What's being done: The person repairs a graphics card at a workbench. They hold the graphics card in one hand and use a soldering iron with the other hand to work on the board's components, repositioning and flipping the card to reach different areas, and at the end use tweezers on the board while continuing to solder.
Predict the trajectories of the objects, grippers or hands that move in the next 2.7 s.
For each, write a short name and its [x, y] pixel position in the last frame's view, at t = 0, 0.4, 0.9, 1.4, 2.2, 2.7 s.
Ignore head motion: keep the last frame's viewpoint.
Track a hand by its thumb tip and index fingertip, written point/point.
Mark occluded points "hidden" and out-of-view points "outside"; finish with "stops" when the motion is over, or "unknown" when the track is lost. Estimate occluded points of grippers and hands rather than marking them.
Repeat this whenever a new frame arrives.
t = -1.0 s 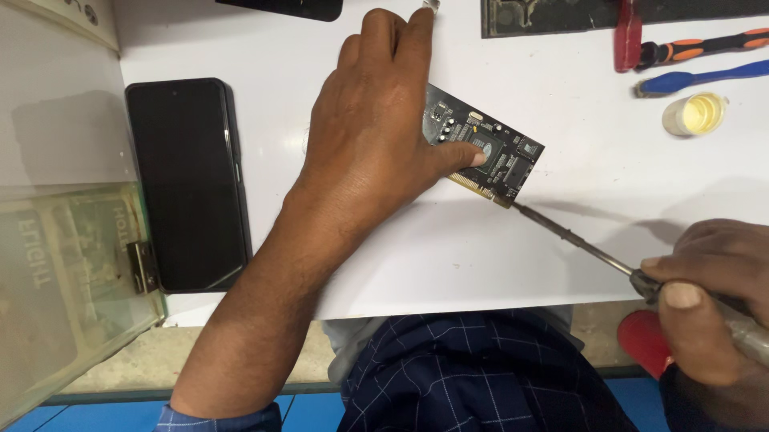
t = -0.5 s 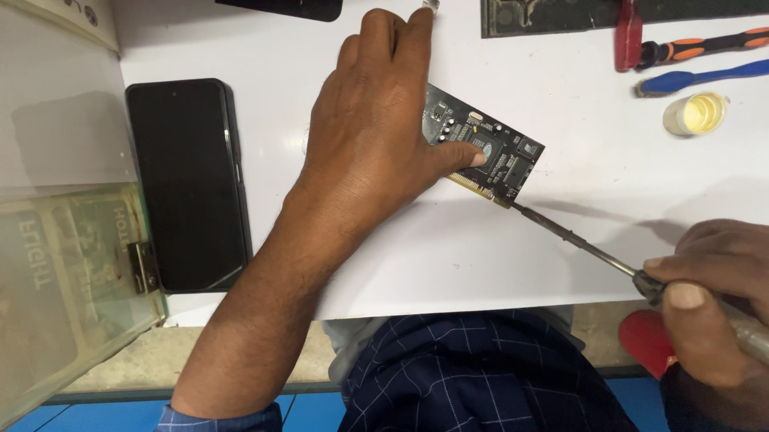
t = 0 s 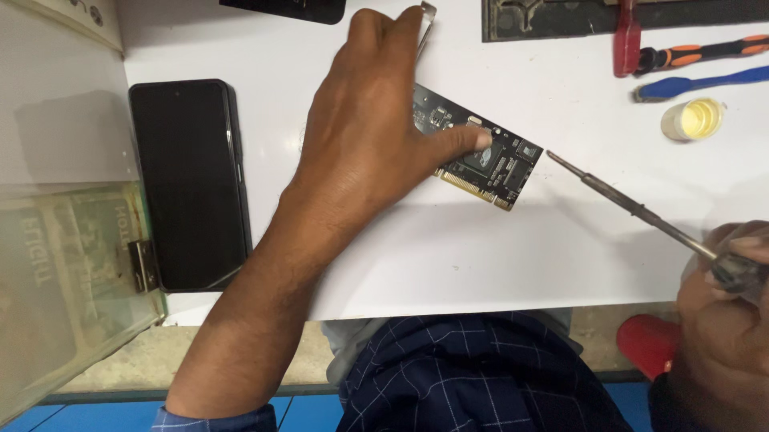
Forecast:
black graphics card: [460, 138] [480, 133] [546, 48] [547, 51] [495, 111] [486, 88]
soldering iron: [703, 251] [713, 220] [760, 160] [768, 153] [681, 170] [622, 208]
left hand: [480, 144]/[416, 15] [421, 55]/[411, 14] [427, 8]/[431, 26] [449, 33]/[436, 54] [455, 163]/[410, 122] [438, 154]/[407, 107]
right hand: [765, 290]/[718, 276] outside/[728, 252] outside/[735, 276] outside/[748, 267] [726, 189]/[716, 175] [656, 228]/[665, 198]

